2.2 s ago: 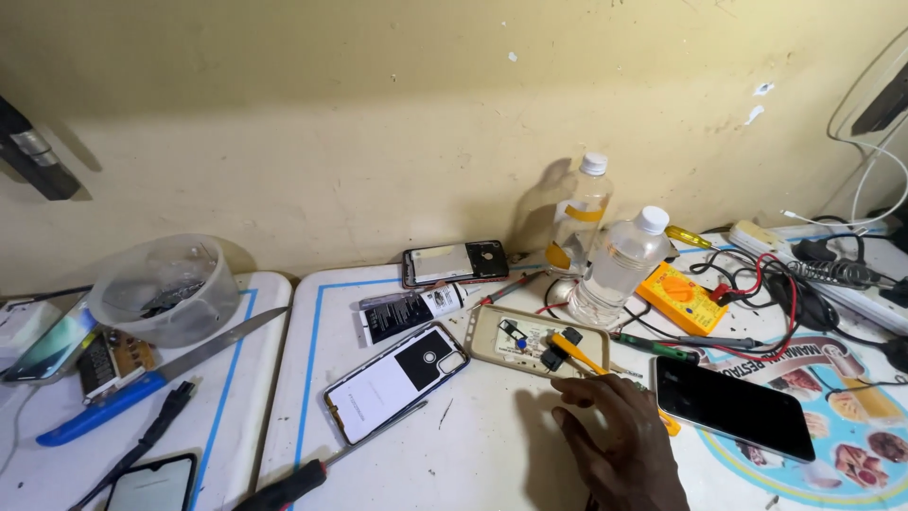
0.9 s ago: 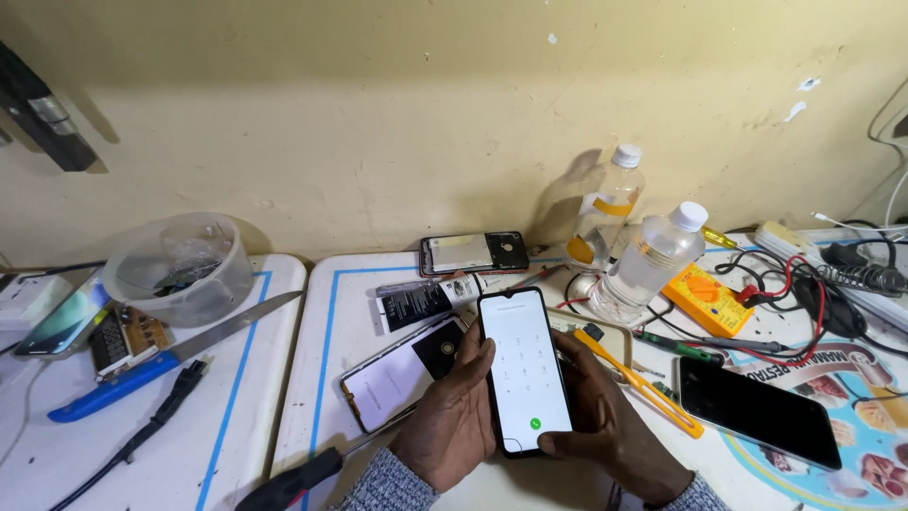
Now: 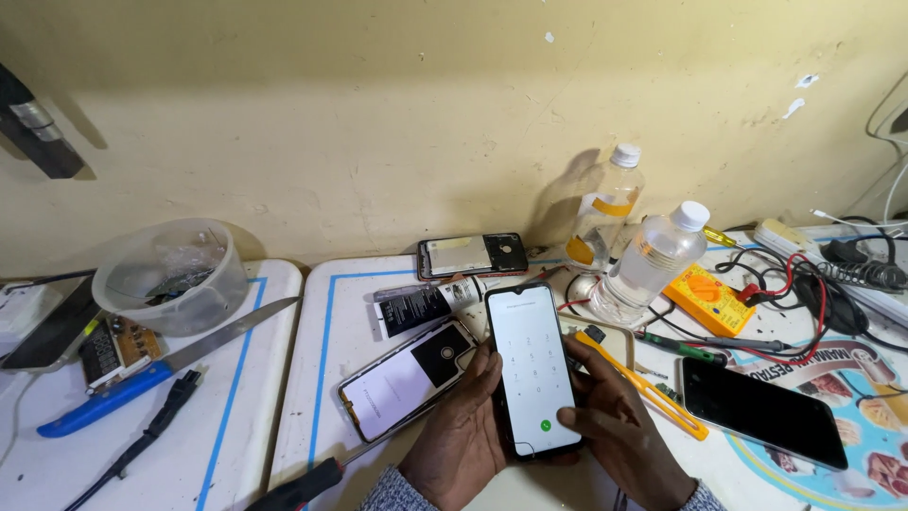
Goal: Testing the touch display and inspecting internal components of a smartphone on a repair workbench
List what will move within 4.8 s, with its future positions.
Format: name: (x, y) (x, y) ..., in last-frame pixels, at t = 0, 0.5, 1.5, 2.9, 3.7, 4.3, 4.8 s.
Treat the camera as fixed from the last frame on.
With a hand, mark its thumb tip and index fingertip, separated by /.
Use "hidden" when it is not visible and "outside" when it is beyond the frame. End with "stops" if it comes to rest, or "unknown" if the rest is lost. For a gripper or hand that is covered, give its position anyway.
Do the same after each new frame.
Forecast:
left hand: (500, 355)/(520, 316) (494, 354)/(532, 330) (505, 357)/(558, 347) (499, 350)/(540, 331) (502, 352)/(565, 346) (504, 354)/(558, 342) (497, 353)/(537, 334)
right hand: (564, 412)/(551, 339) (556, 446)/(551, 339) (574, 369)/(551, 345) (568, 390)/(553, 346) (551, 415)/(547, 352) (571, 369)/(551, 349) (572, 372)/(553, 353)

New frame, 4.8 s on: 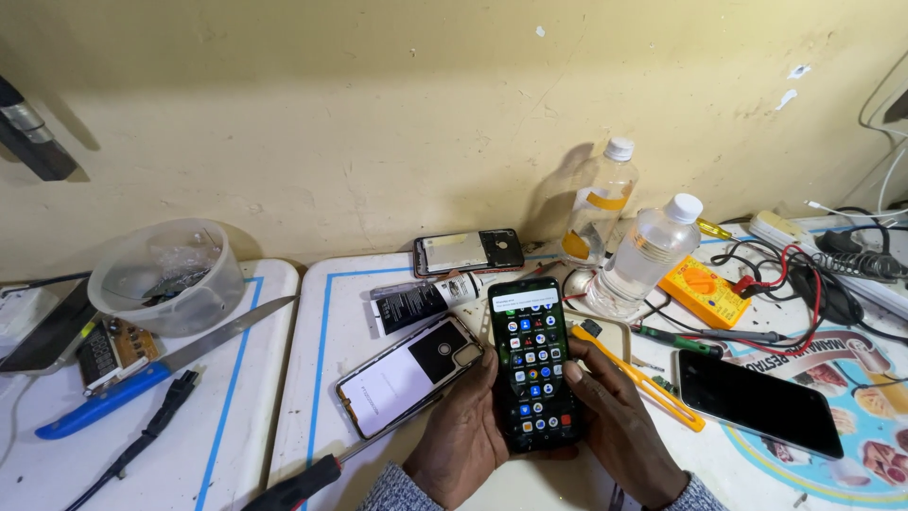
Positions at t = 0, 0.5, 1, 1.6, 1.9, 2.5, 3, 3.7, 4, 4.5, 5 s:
left hand: (491, 349)/(531, 330) (496, 348)/(542, 329) (501, 351)/(537, 328) (496, 347)/(543, 330) (498, 348)/(536, 327) (500, 345)/(545, 326) (498, 344)/(544, 323) (498, 346)/(546, 329) (526, 381)/(534, 320) (531, 432)/(528, 339) (527, 432)/(528, 337)
right hand: (566, 367)/(548, 348) (577, 371)/(581, 325) (528, 378)/(532, 316) (577, 370)/(570, 328) (578, 371)/(563, 330) (541, 368)/(553, 308) (571, 364)/(567, 317) (562, 370)/(576, 312) (578, 378)/(565, 340) (570, 435)/(545, 352) (560, 423)/(547, 359)

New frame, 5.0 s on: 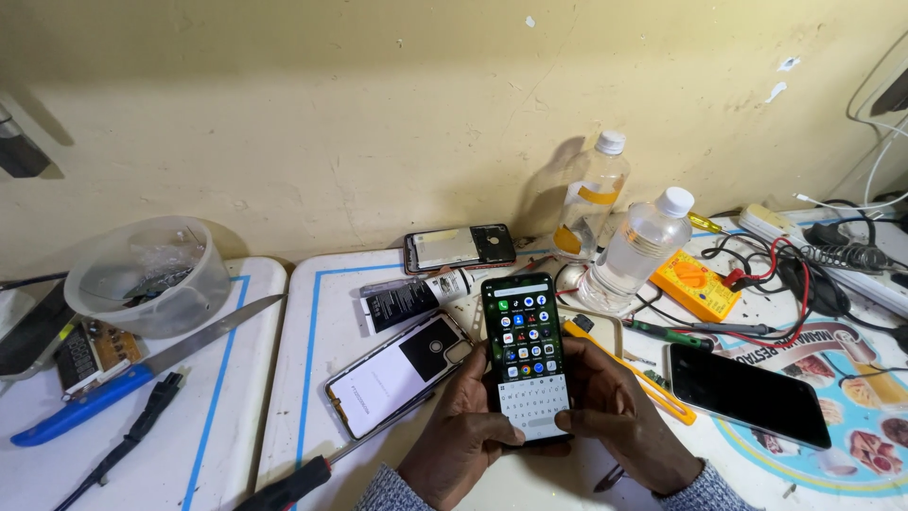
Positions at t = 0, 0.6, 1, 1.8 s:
right hand: (554, 422)/(541, 358) (547, 393)/(540, 360) (565, 377)/(559, 333) (562, 406)/(542, 347)

